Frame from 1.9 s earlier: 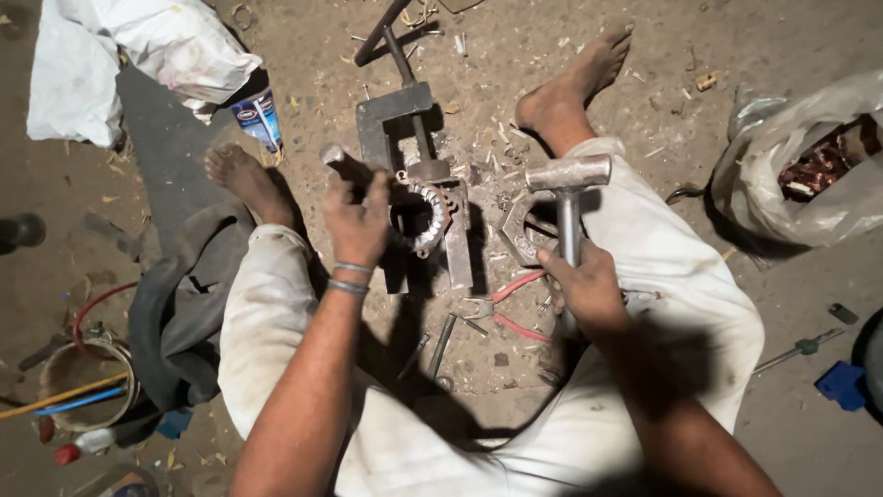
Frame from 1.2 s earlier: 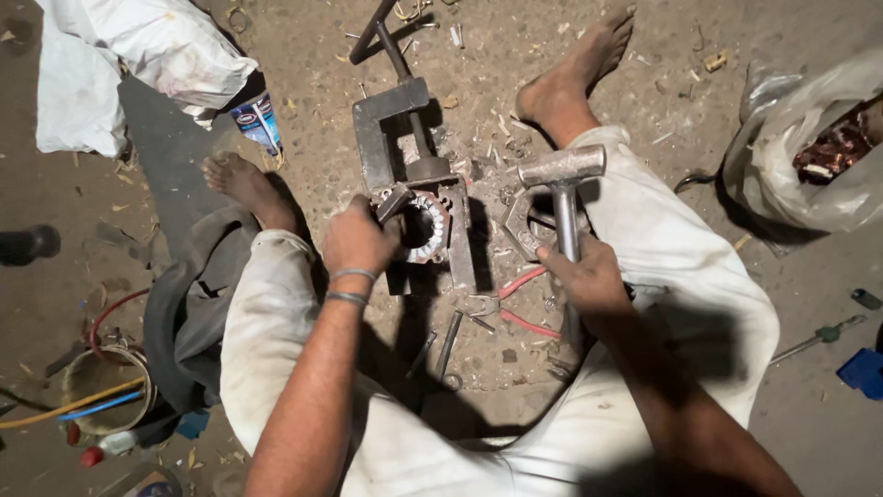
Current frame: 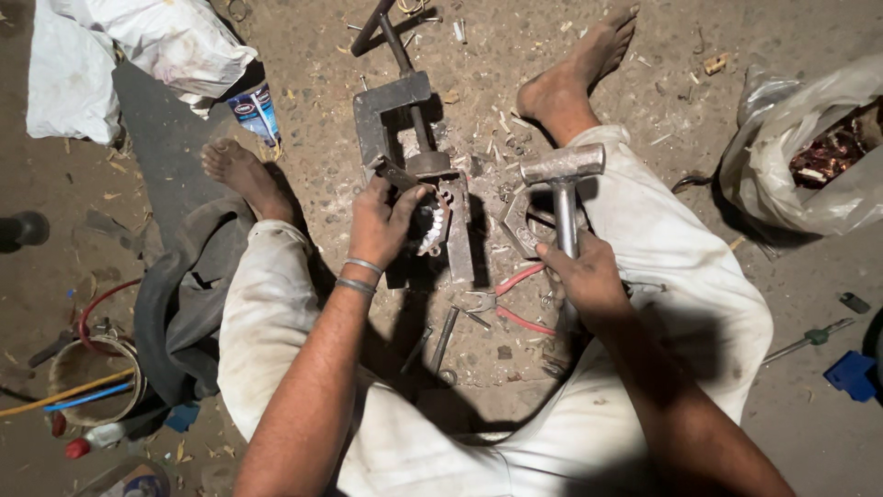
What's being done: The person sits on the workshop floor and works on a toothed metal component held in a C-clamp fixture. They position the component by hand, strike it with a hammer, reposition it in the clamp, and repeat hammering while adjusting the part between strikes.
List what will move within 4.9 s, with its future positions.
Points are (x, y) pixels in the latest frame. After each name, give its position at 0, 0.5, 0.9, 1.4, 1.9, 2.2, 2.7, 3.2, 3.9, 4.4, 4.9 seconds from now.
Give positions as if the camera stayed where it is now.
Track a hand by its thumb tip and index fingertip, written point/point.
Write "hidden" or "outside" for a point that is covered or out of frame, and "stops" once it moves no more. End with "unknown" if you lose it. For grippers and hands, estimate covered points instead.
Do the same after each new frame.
steel hammer: (564, 200) (562, 200) (756, 184) (558, 226) (574, 206) (571, 208) (565, 208) (550, 222) (555, 231) (572, 237) (559, 220)
steel chisel: (399, 178) (404, 179) (443, 197) (409, 180) (383, 193) (381, 195) (385, 191) (391, 199) (402, 198) stops
left hand: (421, 190)/(409, 182) (428, 193)/(416, 186) (450, 213)/(444, 187) (416, 194)/(414, 177) (396, 209)/(365, 180) (389, 208)/(363, 192) (392, 205)/(369, 187) (402, 210)/(373, 188) (410, 211)/(381, 190) (403, 208)/(385, 190) (400, 206)/(387, 188)
right hand: (540, 249)/(551, 259) (539, 249)/(550, 255) (598, 232)/(600, 235) (536, 269)/(546, 276) (549, 251)/(561, 263) (547, 254)/(558, 265) (544, 254)/(554, 264) (538, 255)/(555, 239) (504, 244)/(515, 223) (502, 259)/(516, 239) (505, 241)/(522, 215)

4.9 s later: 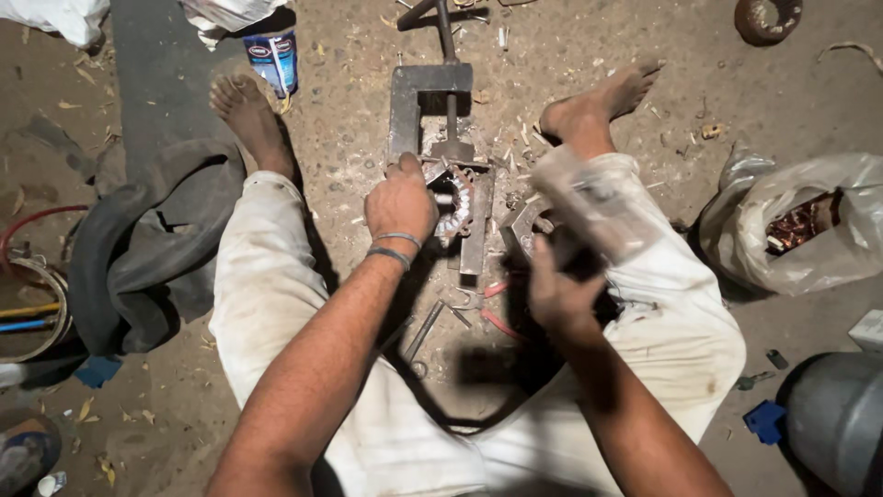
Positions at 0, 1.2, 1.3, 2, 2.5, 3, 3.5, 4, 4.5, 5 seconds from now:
steel hammer: (585, 232) (535, 206) (537, 207) (540, 208) (545, 206) (565, 195) (547, 210) (584, 233) (567, 227) (574, 226)
steel chisel: (425, 178) (395, 128) (393, 123) (456, 159) (435, 158) (465, 177) (468, 184) (396, 123) (406, 164) (401, 171)
left hand: (415, 189)/(406, 168) (406, 145)/(394, 138) (411, 128)/(415, 128) (474, 174)/(469, 154) (455, 167)/(449, 154) (471, 195)/(472, 164) (478, 195)/(480, 172) (426, 139)/(421, 133) (410, 180)/(389, 155) (416, 171)/(383, 157)
right hand: (528, 242)/(550, 221) (524, 240)/(525, 251) (525, 239)/(525, 253) (528, 238)/(529, 249) (533, 236)/(535, 240) (558, 234)/(556, 235) (575, 234)/(588, 239) (559, 262)/(559, 281) (544, 262)/(550, 279) (549, 259)/(555, 277)

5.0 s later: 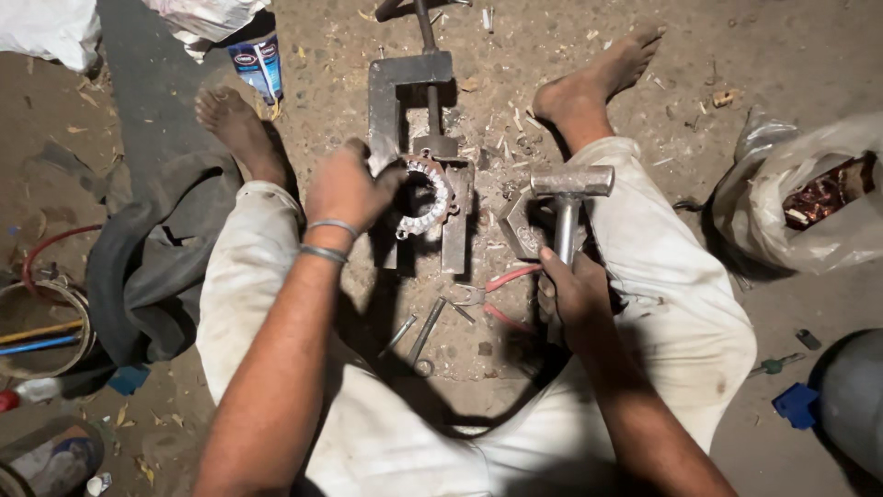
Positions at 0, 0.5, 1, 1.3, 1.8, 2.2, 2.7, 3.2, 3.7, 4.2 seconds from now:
steel hammer: (567, 215) (560, 215) (556, 218) (556, 219) (861, 185) (529, 197) (588, 195) (561, 203) (580, 195) (682, 146)
steel chisel: (385, 171) (406, 144) (399, 154) (422, 158) (454, 161) (448, 166) (377, 137) (411, 151) (436, 149) (459, 163)
left hand: (400, 171)/(366, 158) (430, 154)/(417, 139) (424, 153)/(420, 152) (435, 168)/(431, 147) (453, 173)/(448, 146) (450, 176)/(447, 148) (411, 137)/(403, 132) (433, 155)/(423, 150) (444, 170)/(437, 149) (460, 187)/(456, 159)
right hand: (543, 252)/(550, 270) (537, 254)/(544, 270) (533, 257)/(540, 275) (534, 258)/(540, 275) (724, 214)/(684, 222) (525, 247)/(539, 234) (553, 241)/(562, 252) (536, 253)/(541, 265) (553, 244)/(558, 254) (575, 208)/(590, 198)

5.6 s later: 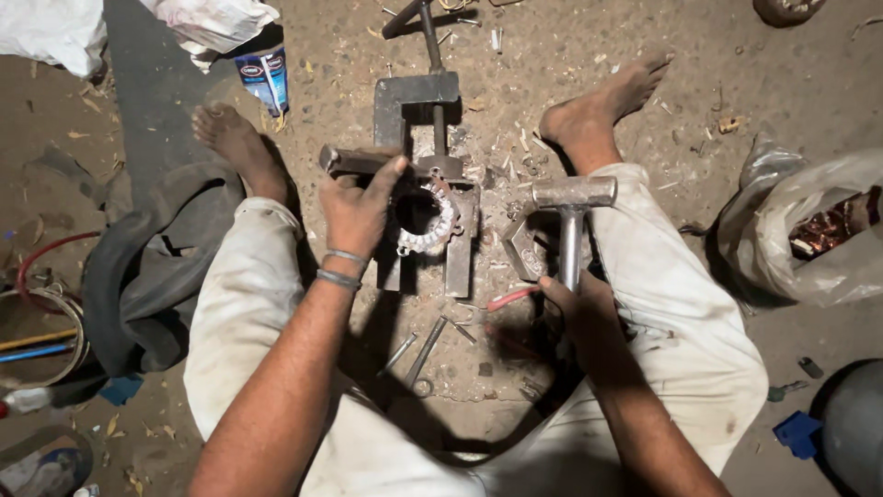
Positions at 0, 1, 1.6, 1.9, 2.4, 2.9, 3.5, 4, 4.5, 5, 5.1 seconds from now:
steel hammer: (571, 228) (611, 209) (566, 203) (586, 239) (552, 246) (568, 244) (543, 242) (528, 251) (537, 240) stops
steel chisel: (367, 163) (464, 173) (471, 175) (439, 175) (401, 277) hidden hidden hidden hidden hidden hidden
toothed ring-shaped motor stator: (421, 214) (421, 214) (421, 214) (421, 214) (421, 214) (430, 223) (441, 283) (457, 374) (463, 309) (475, 280) (467, 283)
left hand: (406, 166)/(399, 158) (470, 197)/(465, 173) (476, 195)/(461, 180) (451, 182)/(441, 170) (378, 298)/(382, 282) (420, 267)/(416, 242) (438, 268)/(421, 248) (428, 377)/(412, 341) (411, 284)/(419, 268) (458, 272)/(436, 253) (456, 268)/(439, 246)
right hand: (544, 283)/(554, 294) (579, 268)/(587, 277) (556, 265)/(566, 258) (552, 285)/(558, 297) (536, 267)/(538, 278) (545, 259)/(549, 268) (522, 257)/(519, 270) (503, 248)/(519, 237) (498, 258)/(468, 262) (513, 277)/(504, 246) (513, 267)/(504, 254)

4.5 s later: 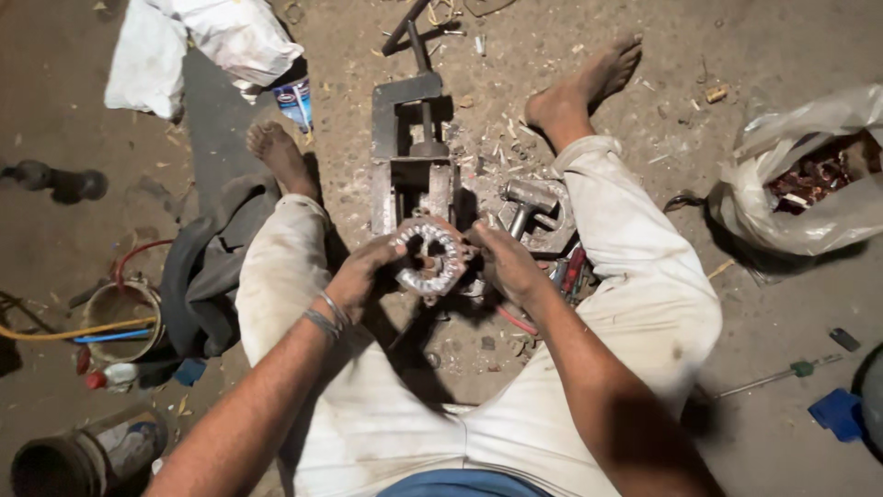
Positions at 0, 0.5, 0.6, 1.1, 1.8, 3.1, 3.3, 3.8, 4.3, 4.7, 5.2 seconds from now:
steel hammer: (523, 215) (523, 215) (523, 215) (515, 220) (519, 223) (521, 224) (520, 225) (531, 229) (534, 230) (540, 226) (541, 223)
steel chisel: hidden hidden hidden hidden hidden (468, 299) (460, 303) (384, 153) (401, 162) (398, 157) (419, 158)
toothed ring-shaped motor stator: (429, 255) (450, 241) (445, 245) (393, 204) (400, 184) stops
left hand: (399, 249)/(412, 239) (444, 241)/(429, 229) (442, 237)/(430, 222) (389, 211)/(370, 220) (398, 196)/(360, 193) (450, 306)/(452, 305) (446, 305)/(447, 314) (401, 160)/(393, 152) (419, 164)/(411, 158) (419, 163)/(414, 174) (427, 170)/(422, 153)
right hand: (479, 227)/(459, 236) (505, 251)/(495, 223) (505, 242)/(498, 233) (501, 207)/(490, 217) (502, 211)/(496, 217) (513, 196)/(508, 208) (519, 196)/(516, 204) (520, 233)/(540, 240) (509, 241)/(545, 248) (525, 237)/(526, 236) (526, 232)/(529, 233)

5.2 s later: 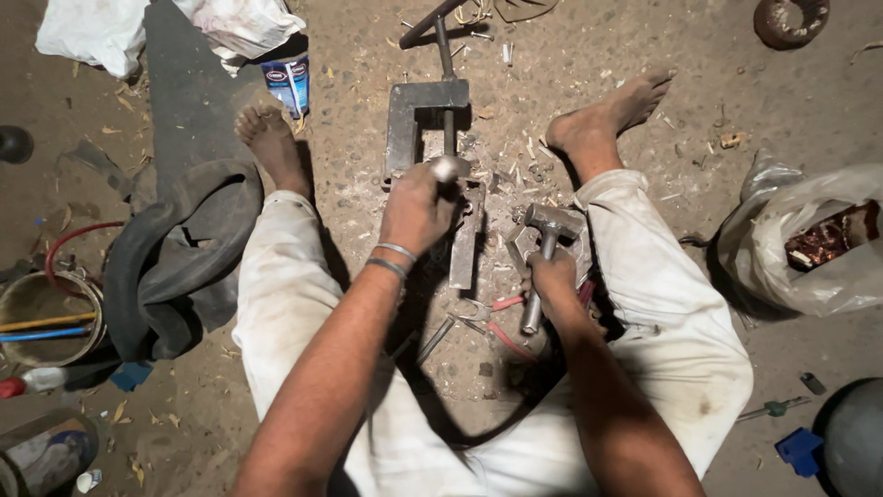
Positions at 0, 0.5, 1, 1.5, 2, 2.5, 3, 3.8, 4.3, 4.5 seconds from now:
steel hammer: (546, 247) (585, 198) (574, 213) (571, 237) (558, 241) (553, 241) outside (576, 256) (574, 249) (575, 246)
steel chisel: (444, 175) (460, 178) (462, 174) (390, 152) (426, 173) (438, 179) (475, 182) (447, 196) (392, 173) (403, 177)
left hand: (450, 189)/(448, 171) (456, 201)/(461, 168) (459, 193)/(461, 166) (426, 161)/(425, 154) (448, 185)/(442, 178) (456, 191)/(451, 181) (469, 202)/(470, 177) (447, 206)/(457, 183) (423, 182)/(422, 178) (431, 188)/(428, 186)
right hand: (532, 256)/(534, 257) (568, 245)/(590, 221) (549, 247)/(563, 243) (547, 260)/(550, 271) (535, 266)/(538, 278) (528, 264)/(534, 273) (692, 246)/(691, 220) (548, 276)/(554, 288) stops

